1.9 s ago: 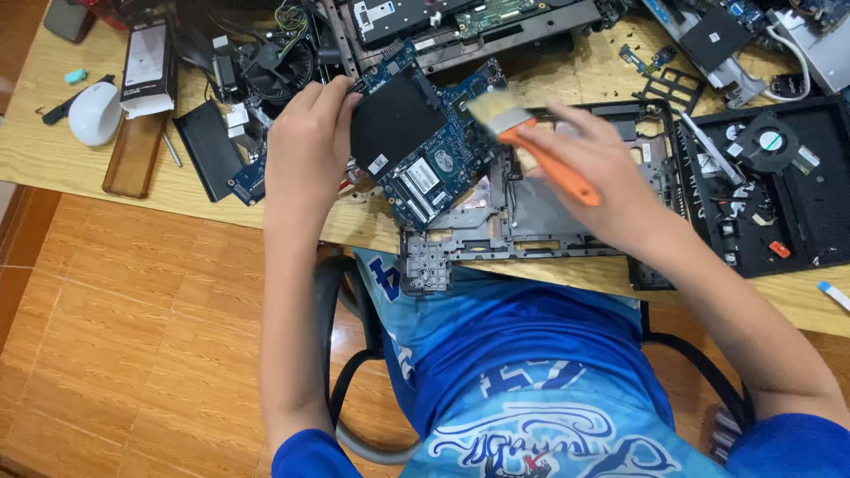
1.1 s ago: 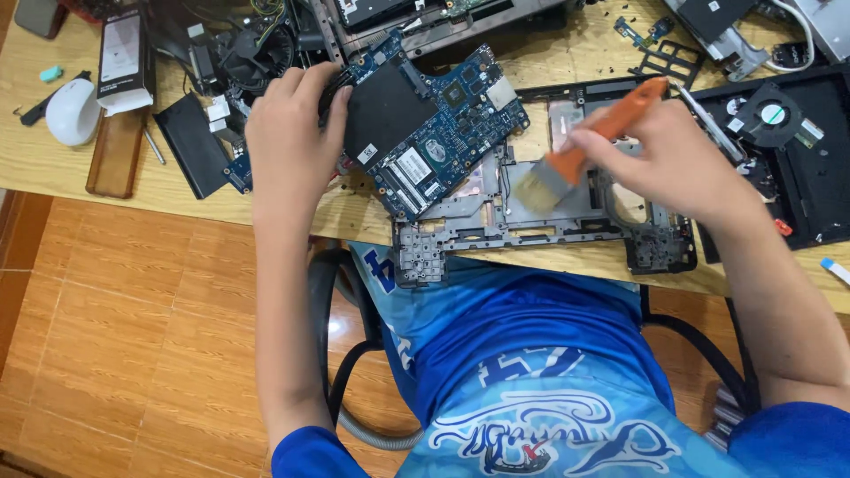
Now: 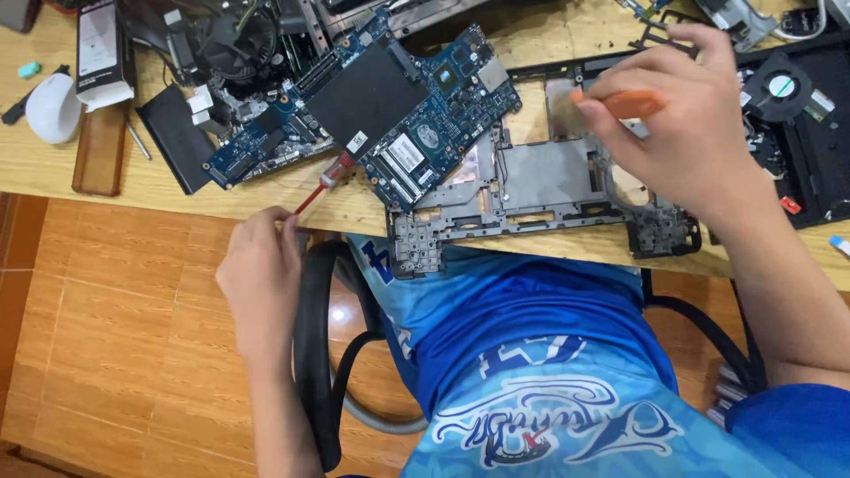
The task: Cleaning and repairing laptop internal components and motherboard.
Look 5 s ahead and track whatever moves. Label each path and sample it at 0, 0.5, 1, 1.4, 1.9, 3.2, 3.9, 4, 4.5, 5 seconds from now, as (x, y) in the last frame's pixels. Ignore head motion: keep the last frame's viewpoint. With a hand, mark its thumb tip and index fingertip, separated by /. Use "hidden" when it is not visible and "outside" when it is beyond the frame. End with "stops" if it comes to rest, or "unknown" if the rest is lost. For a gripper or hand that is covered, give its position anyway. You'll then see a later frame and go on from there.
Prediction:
orange-handled paintbrush: (608, 105) (587, 121) (606, 105) (638, 97) (606, 99) (585, 107) (580, 111) (579, 117) (575, 120) (599, 100)
red screwdriver: (325, 182) (226, 313) (545, 377) (508, 300) (464, 207) (444, 193) (447, 194) stops
left hand: (292, 217)/(283, 218) (198, 252)/(197, 257) (559, 329)/(582, 307) (497, 271)/(491, 237) (441, 241)/(446, 202) (411, 216)/(439, 178) (437, 207)/(439, 170) (437, 209)/(437, 177) (441, 215)/(437, 187) (432, 209)/(426, 191)
right hand: (586, 101)/(595, 105) (574, 121)/(585, 119) (585, 101)/(591, 101) (646, 69)/(619, 96) (600, 77)/(586, 98) (560, 125)/(560, 110) (554, 123)/(553, 114) (555, 126)/(555, 116) (555, 126)/(553, 126) (592, 80)/(588, 102)

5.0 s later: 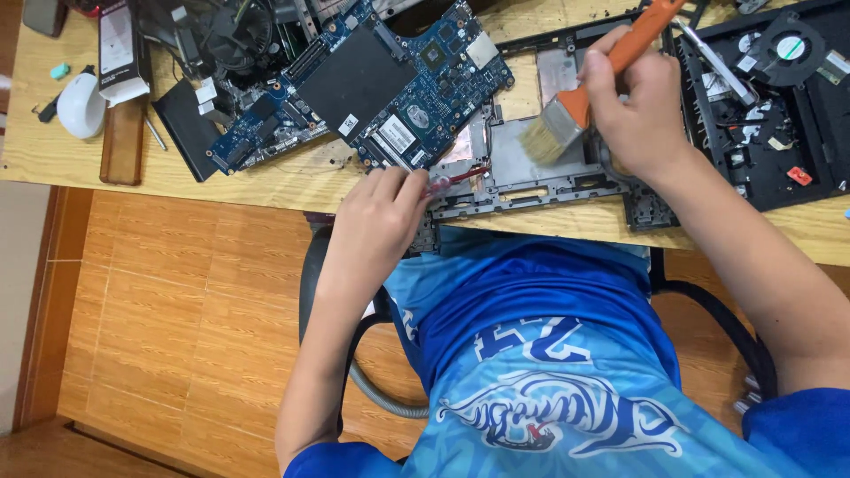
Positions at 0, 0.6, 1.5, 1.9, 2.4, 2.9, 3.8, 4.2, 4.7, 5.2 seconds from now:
orange-handled paintbrush: (600, 77) (625, 64) (609, 70) (592, 79) (568, 98) (622, 69) (607, 82) (600, 87) (608, 76) (590, 90)
left hand: (429, 196)/(422, 178) (429, 194)/(428, 165) (431, 196)/(430, 162) (431, 197)/(426, 172) (428, 198)/(433, 173) (433, 199)/(421, 177) (431, 196)/(422, 162) (438, 202)/(436, 165) (433, 195)/(432, 136) (428, 192)/(429, 140)
right hand: (592, 56)/(590, 79) (634, 35)/(620, 55) (601, 57)/(584, 77) (579, 70)/(568, 79) (554, 99)/(547, 104) (620, 42)/(610, 75) (542, 116)/(546, 95) (540, 120)/(542, 99) (534, 117)/(548, 86) (531, 131)/(538, 115)

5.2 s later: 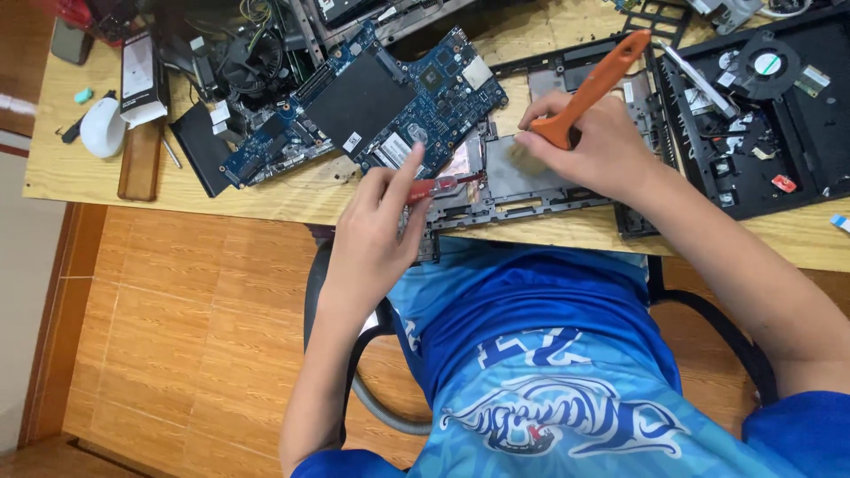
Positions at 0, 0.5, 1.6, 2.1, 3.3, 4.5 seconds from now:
orange-handled paintbrush: (580, 102) (590, 102) (595, 96) (586, 94) (604, 78) (592, 84)
red screwdriver: (444, 185) (448, 188) (489, 190) (506, 182) (532, 197) (567, 173)
left hand: (427, 202)/(426, 153) (432, 203)/(430, 165) (506, 203)/(495, 154) (524, 200)/(514, 155) (550, 217)/(543, 171) (594, 199)/(579, 133)
right hand: (525, 142)/(532, 127) (536, 136)/(538, 127) (541, 121)/(540, 117) (533, 122)/(533, 118) (560, 89)/(561, 88) (547, 99)/(543, 99)

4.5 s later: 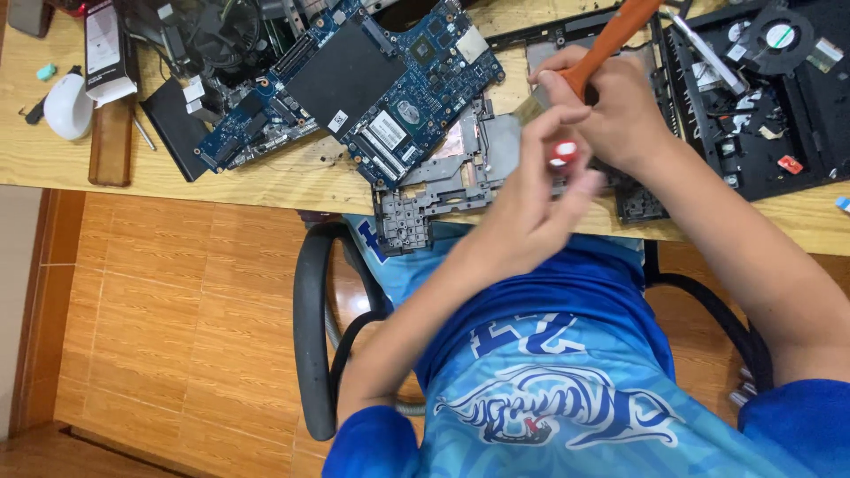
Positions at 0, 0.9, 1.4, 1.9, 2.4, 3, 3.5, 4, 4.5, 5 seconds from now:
orange-handled paintbrush: (591, 61) (588, 51) (595, 50) (588, 51) (612, 43) outside outside outside outside outside
red screwdriver: (563, 155) (586, 157) (546, 151) (574, 148) (564, 141) (551, 133) (559, 144) (535, 158) (560, 150) (561, 125)
left hand: (590, 183)/(577, 113) (586, 169)/(592, 141) (553, 161)/(572, 126) (583, 176)/(566, 96) (563, 162)/(579, 117) (564, 164)/(569, 133) (551, 161)/(561, 124) (552, 162)/(534, 131) (578, 158)/(552, 128) (598, 165)/(596, 128)
right hand: (543, 77)/(539, 77) (545, 68)/(555, 62) (545, 67)/(552, 64) (539, 81)/(545, 73) (565, 93)/(565, 62) outside/(698, 4) outside unknown

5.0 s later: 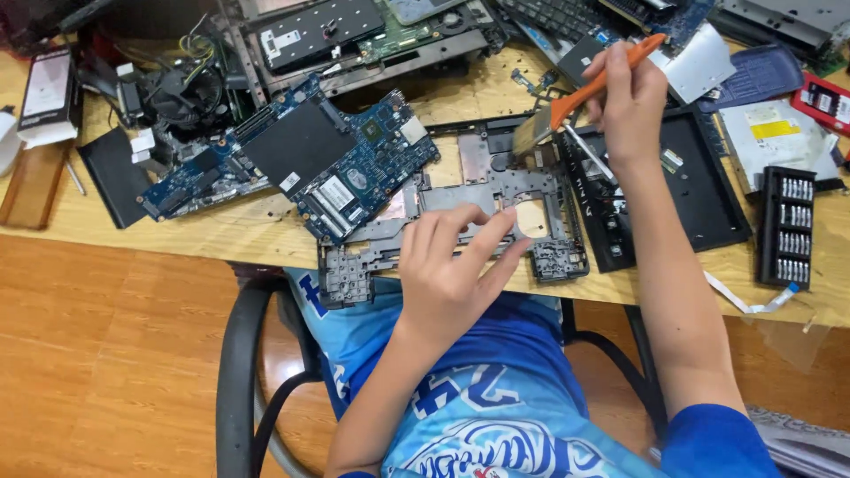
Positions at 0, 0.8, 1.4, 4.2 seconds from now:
orange-handled paintbrush: (584, 94) (547, 148) (552, 126) (540, 112)
red screwdriver: (484, 205) (486, 179) hidden (413, 179)
gray laptop chassis frame: (454, 210) (454, 210) (443, 232) (446, 222)
left hand: (512, 238)/(508, 209) (500, 224)/(492, 170) (503, 209)/(503, 152) outside
right hand: (618, 47)/(593, 77) (520, 141)/(551, 142) (538, 113)/(548, 114) (544, 72)/(550, 82)

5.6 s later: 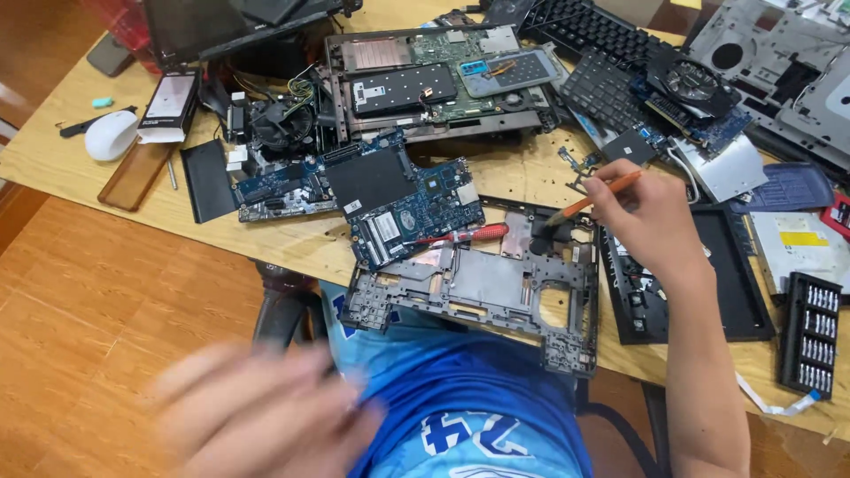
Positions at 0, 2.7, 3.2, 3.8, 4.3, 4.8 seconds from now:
orange-handled paintbrush: (582, 204) (548, 187) stops
right hand: (588, 184)/(593, 185) (487, 276)/(477, 235) (494, 281)/(484, 242) (669, 432)/(669, 419) (678, 403)/(685, 394) (627, 408)/(633, 402)

